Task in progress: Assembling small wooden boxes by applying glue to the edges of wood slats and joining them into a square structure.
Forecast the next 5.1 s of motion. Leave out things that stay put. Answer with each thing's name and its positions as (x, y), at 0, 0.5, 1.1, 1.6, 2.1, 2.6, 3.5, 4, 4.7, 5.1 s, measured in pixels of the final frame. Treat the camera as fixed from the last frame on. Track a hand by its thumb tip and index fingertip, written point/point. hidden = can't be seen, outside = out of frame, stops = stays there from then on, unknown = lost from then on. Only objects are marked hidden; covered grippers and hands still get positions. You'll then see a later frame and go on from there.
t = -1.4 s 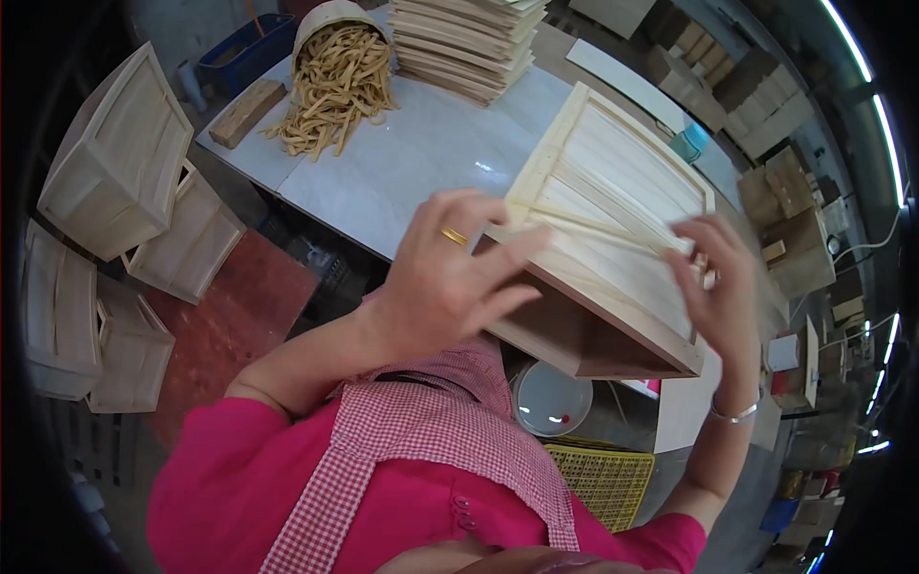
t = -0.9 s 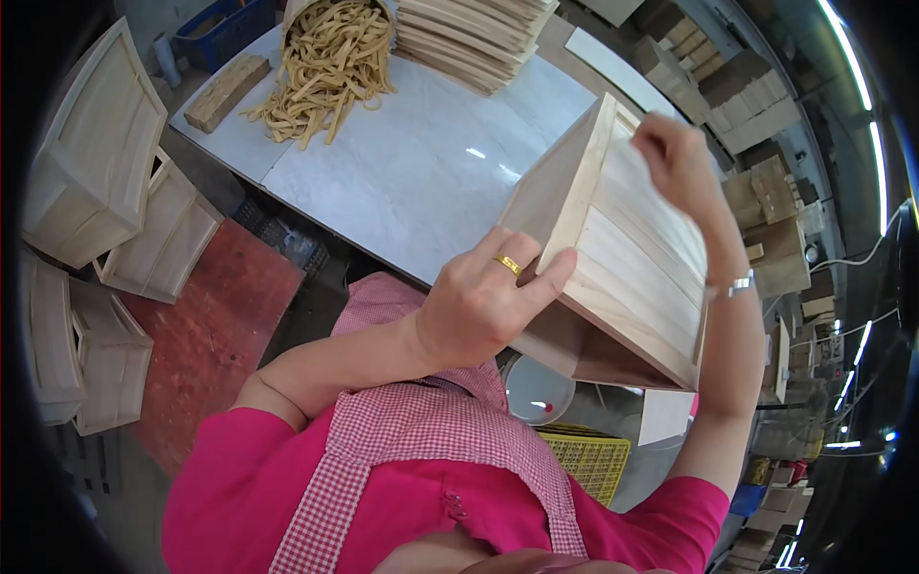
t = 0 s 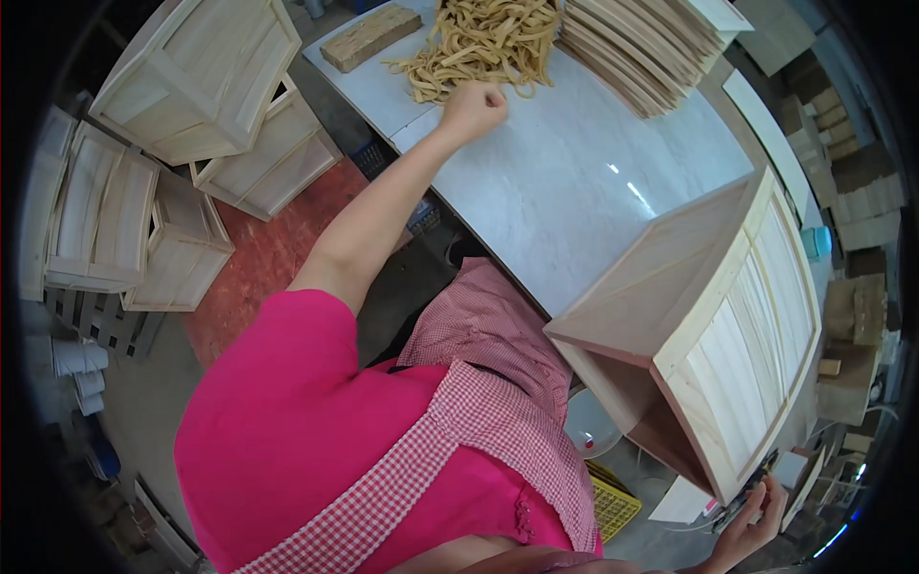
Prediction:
wooden box: (696, 330) (696, 330) (696, 330) (696, 330) (696, 330) (646, 326) (673, 345) (707, 317) (711, 296) (704, 208)
tan rubber band: (768, 301) (768, 301) (768, 301) (768, 301) (768, 301) (768, 301) (768, 301) (768, 301) (775, 297) (662, 296)
tan rubber band: hidden (485, 128) (528, 381) (636, 390) (665, 368) (659, 311) (711, 316) (649, 363) (638, 356) (612, 294)
left hand: (499, 108)/(492, 100) (505, 100)/(503, 102) (539, 429)/(545, 413) (540, 315)/(551, 298) (541, 281)/(546, 279) (503, 287)/(537, 291) (503, 294)/(540, 300) (613, 175)/(606, 181) (767, 181)/(728, 172) (645, 129)/(631, 117)
right hand: (765, 482)/(769, 474) (635, 504)/(655, 492) (528, 430)/(548, 414) (725, 500)/(715, 506) (706, 497)/(696, 511) (652, 445)/(653, 447) (642, 431)/(647, 428) (746, 454)/(746, 437) (815, 341)/(803, 349) (719, 321)/(755, 329)

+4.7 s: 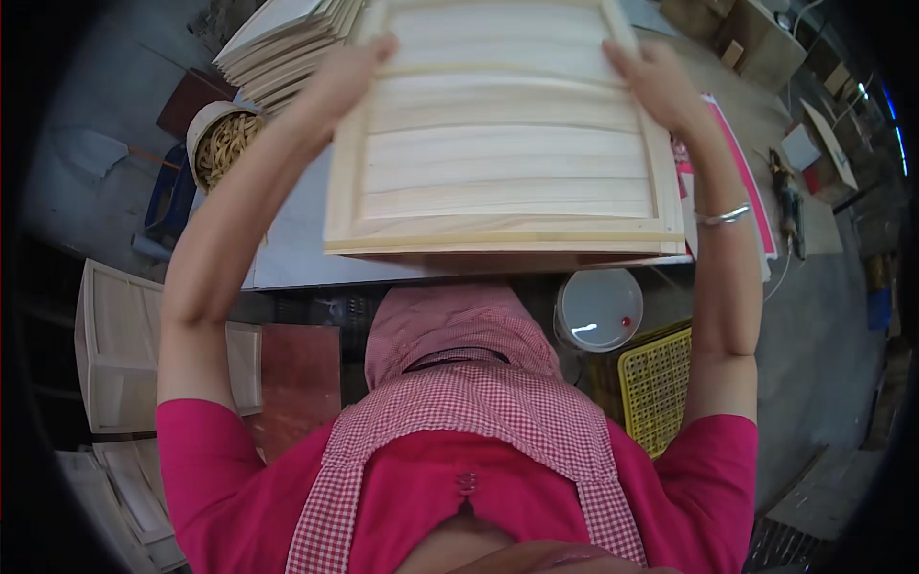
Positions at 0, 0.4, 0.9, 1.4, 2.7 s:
wooden box: (503, 136) (423, 101) (411, 110) (388, 116) (424, 123)
tan rubber band: (503, 75) (439, 186) (426, 208) (419, 226) (376, 217)
tan rubber band: (503, 237) (441, 222) (431, 243) (426, 250) (416, 248)
left hand: (395, 40)/(392, 69) (316, 125)/(324, 123) (288, 177)/(303, 167) (533, 151)/(543, 95) (308, 153)/(319, 149)
right hand: (600, 44)/(623, 63) (518, 142)/(552, 109) (504, 181)/(537, 141) (510, 134)/(510, 146) (344, 51)/(346, 28)

